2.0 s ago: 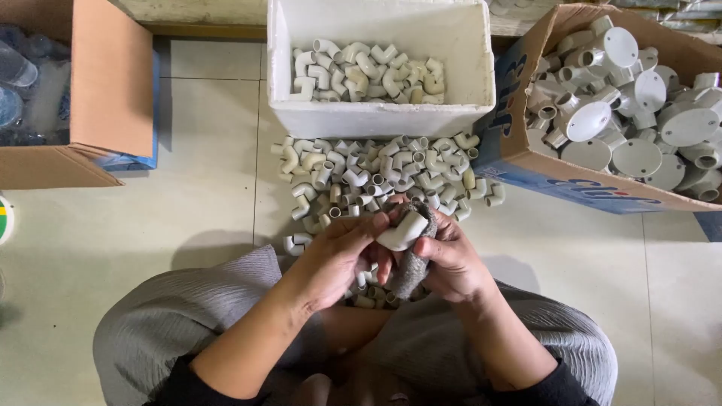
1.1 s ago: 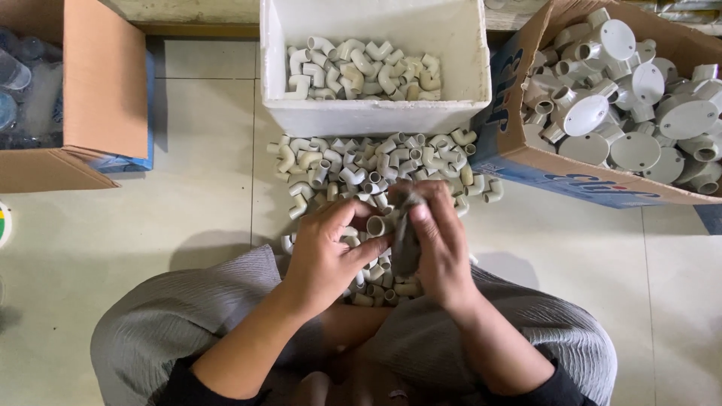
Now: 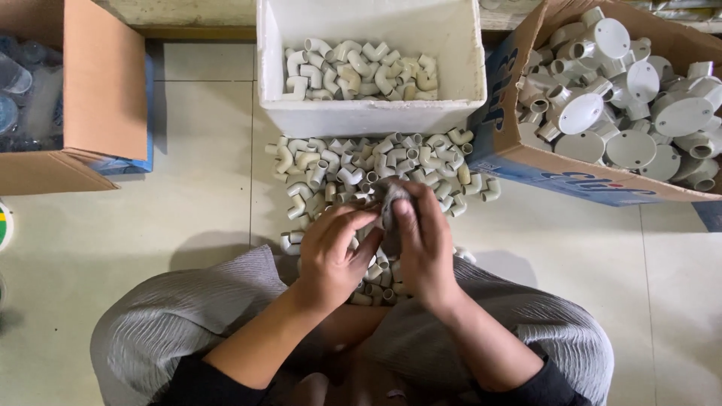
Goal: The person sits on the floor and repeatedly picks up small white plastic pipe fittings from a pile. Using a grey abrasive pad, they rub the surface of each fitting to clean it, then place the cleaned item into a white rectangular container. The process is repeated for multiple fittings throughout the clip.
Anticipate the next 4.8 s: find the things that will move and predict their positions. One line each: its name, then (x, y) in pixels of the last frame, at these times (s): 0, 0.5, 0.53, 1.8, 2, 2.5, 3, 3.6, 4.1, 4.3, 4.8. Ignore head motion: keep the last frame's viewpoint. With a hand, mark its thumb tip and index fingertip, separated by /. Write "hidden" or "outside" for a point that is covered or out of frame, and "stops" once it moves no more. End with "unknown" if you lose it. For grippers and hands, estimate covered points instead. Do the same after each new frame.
grey abrasive pad: (393, 214) (436, 178) (442, 169) (425, 175) (399, 172) (373, 186) (368, 191) (391, 213) (375, 218) (386, 202) (380, 199)
white plastic elbow fitting: hidden hidden hidden (374, 185) (372, 184) (361, 192) (367, 190) (375, 188) (361, 180) (365, 187) (370, 196)
left hand: (383, 222)/(379, 212) (415, 115)/(400, 92) (420, 136)/(403, 114) (375, 195)/(364, 188) (367, 183)/(364, 186) (358, 195)/(373, 196) (343, 189)/(370, 196) (365, 198)/(376, 188) (358, 195)/(350, 183) (371, 206)/(355, 194) (363, 219)/(368, 206)
right hand: (398, 202)/(387, 182) (449, 164)/(452, 139) (456, 161)/(458, 135) (416, 189)/(426, 151) (406, 181)/(401, 156) (376, 210)/(363, 189) (379, 223)/(356, 203) (391, 213)/(390, 171) (383, 221)/(373, 194) (390, 217)/(388, 183) (402, 199)/(378, 188)

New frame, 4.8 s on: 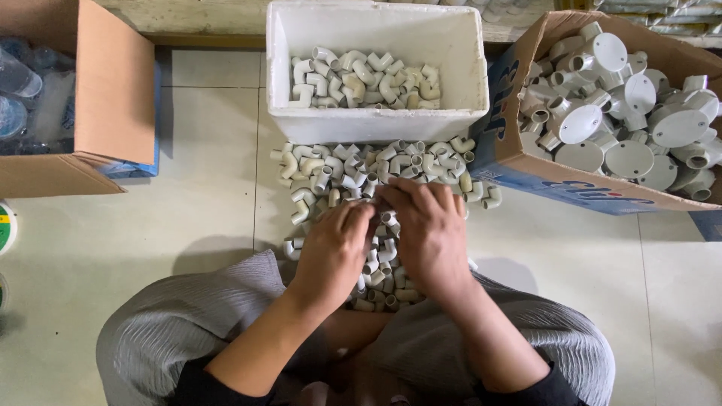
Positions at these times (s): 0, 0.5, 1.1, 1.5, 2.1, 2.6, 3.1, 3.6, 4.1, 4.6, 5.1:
grey abrasive pad: (386, 203) (411, 209) (382, 213) (380, 209) (376, 205) (402, 211) (411, 216) (400, 195) (424, 204) (466, 168) (436, 173)
white plastic elbow fitting: (377, 200) (382, 209) (362, 191) (363, 194) (358, 201) (378, 210) (381, 208) (372, 193) (405, 222) hidden hidden
left hand: (369, 223)/(374, 210) (386, 230)/(377, 213) (345, 186)/(358, 192) (365, 198)/(375, 196) (358, 200)/(363, 197) (387, 218)/(392, 193) (380, 209)/(382, 183) (366, 204)/(365, 188) (410, 209)/(415, 215) (385, 199)/(371, 199) (384, 213)/(377, 196)
right hand: (408, 204)/(384, 193) (378, 219)/(383, 180) (369, 230)/(368, 220) (388, 220)/(380, 186) (378, 213)/(380, 187) (391, 212)/(384, 200) (382, 218)/(395, 192) (407, 207)/(391, 200) (424, 176)/(401, 185) (466, 156)/(463, 150) (453, 156)/(439, 148)

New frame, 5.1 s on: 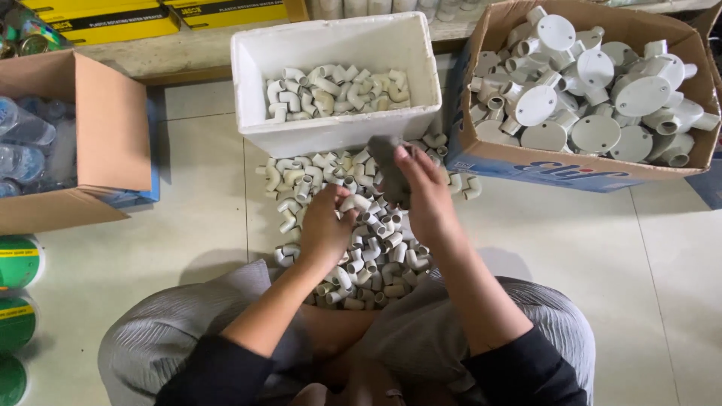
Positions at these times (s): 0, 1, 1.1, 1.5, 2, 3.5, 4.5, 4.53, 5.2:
grey abrasive pad: (390, 169) (372, 220) (379, 228) (359, 215) (360, 246) (377, 198) (372, 197) (370, 197) (376, 217)
white plastic elbow fitting: (353, 204) (356, 205) (362, 202) (347, 196) (356, 217) (369, 200) (367, 207) (367, 206) (365, 198)
left hand: (356, 214)/(348, 198) (346, 208)/(338, 188) (349, 206)/(341, 183) (339, 197)/(335, 189) (347, 218)/(351, 202) (336, 193)/(343, 178) (356, 214)/(351, 192) (355, 213)/(350, 193) (346, 205)/(336, 174)
right hand: (400, 152)/(393, 147) (366, 196)/(355, 197) (371, 191)/(358, 212) (339, 221)/(347, 197) (339, 220)/(341, 234) (389, 180)/(375, 172) (361, 182)/(353, 184) (361, 182)/(353, 181) (359, 198)/(363, 206)

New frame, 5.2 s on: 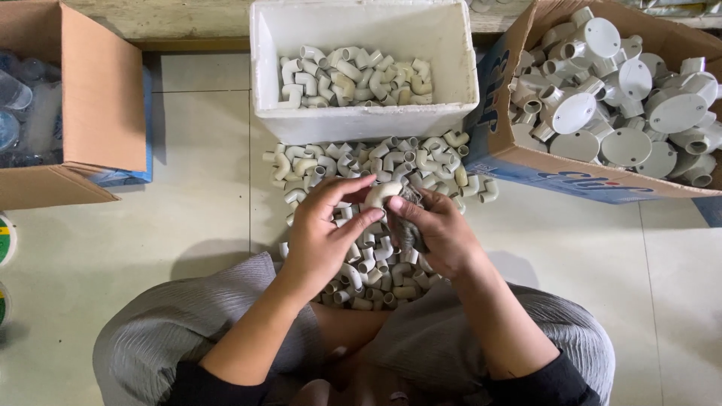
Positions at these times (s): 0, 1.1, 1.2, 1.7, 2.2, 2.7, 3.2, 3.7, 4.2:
grey abrasive pad: (406, 221) (402, 209) (411, 210) (450, 170) (461, 160) (405, 170) (360, 176) (365, 199) (386, 216)
white plastic elbow fitting: (381, 195) (382, 208) (387, 209) (341, 72) (335, 51) stops
white plastic elbow fitting: hidden hidden hidden hidden hidden (377, 186) (355, 202) (350, 204) (362, 209)
left hand: (381, 209)/(372, 174) (371, 215)/(376, 193) (375, 220)/(380, 196) (342, 90)/(356, 92) (341, 200)/(336, 204) (374, 200)/(374, 189) (349, 195)/(364, 199) (340, 192)/(352, 209) (350, 194)/(347, 193)
right hand: (389, 200)/(390, 208) (391, 194)/(375, 179) (403, 195)/(388, 183) (455, 153)/(454, 153) (474, 155)/(463, 142) (399, 178)/(398, 167) (369, 207)/(360, 182) (357, 221)/(351, 186) (358, 230)/(371, 197)

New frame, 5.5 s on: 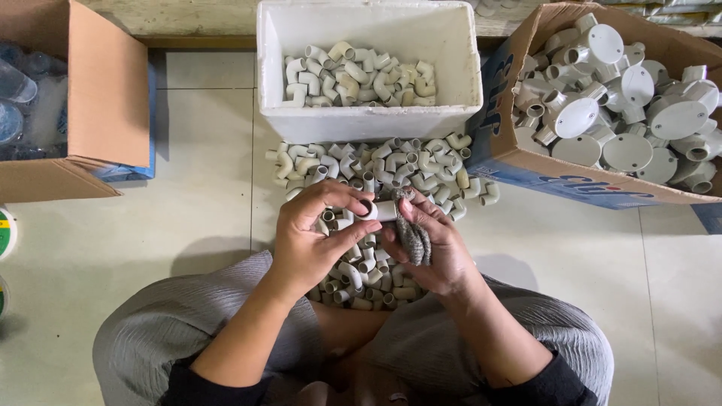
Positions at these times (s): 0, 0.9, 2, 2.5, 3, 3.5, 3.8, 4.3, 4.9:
grey abrasive pad: (412, 233) (380, 204) (410, 260) (380, 206) (404, 220) (411, 219) (420, 201) (446, 176) (370, 197)
white plastic elbow fitting: (379, 211) (369, 191) (375, 232) (359, 205) (370, 218) (382, 207) (395, 208) hidden hidden
left hand: (379, 222)/(364, 212) (365, 204)/(368, 200) (369, 223)/(391, 217) (376, 215)/(361, 203) (375, 229)/(362, 209) (386, 222)/(376, 190) (389, 203)/(393, 205) (391, 140)/(376, 144) (363, 207)/(356, 211)
right hand: (404, 208)/(395, 201) (372, 217)/(381, 174) (383, 238)/(363, 224) (383, 220)/(374, 199) (377, 225)/(373, 205) (402, 181)/(393, 189) (405, 181)/(420, 182) (444, 156)/(439, 156) (371, 206)/(371, 179)

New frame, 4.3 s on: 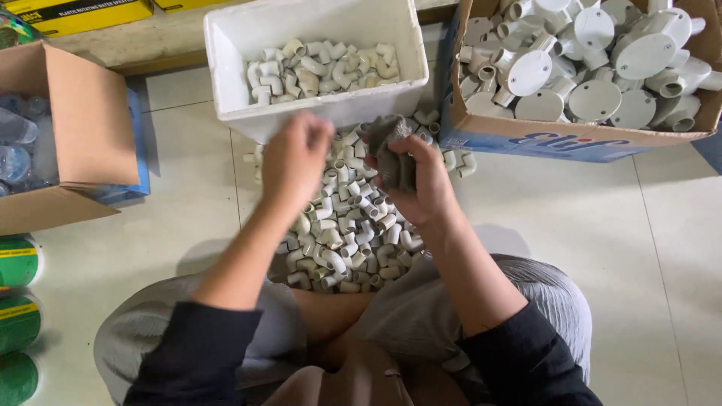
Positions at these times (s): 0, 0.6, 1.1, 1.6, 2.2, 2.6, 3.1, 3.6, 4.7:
grey abrasive pad: (391, 153) (324, 183) (308, 165) (328, 159) (324, 186) (342, 211) (360, 230) (377, 204) (310, 183)
white plastic elbow fitting: hidden hidden (306, 180) (298, 164) (310, 183) (304, 196) (311, 214) (329, 194) (300, 182)
left hand: (336, 126)/(327, 133) (325, 195)/(323, 200) (298, 166)/(310, 166) (279, 171)/(304, 173) (302, 175)/(316, 180) (308, 184)/(310, 189) (314, 212)/(309, 207) (329, 219)/(323, 217) (288, 180)/(315, 180)
right hand: (383, 134)/(385, 135) (327, 192)/(322, 167) (320, 185)/(308, 155) (346, 177)/(334, 152) (327, 198)/(315, 174) (322, 229)/(324, 202) (344, 206)/(333, 200) (361, 175)/(354, 183) (320, 193)/(305, 170)

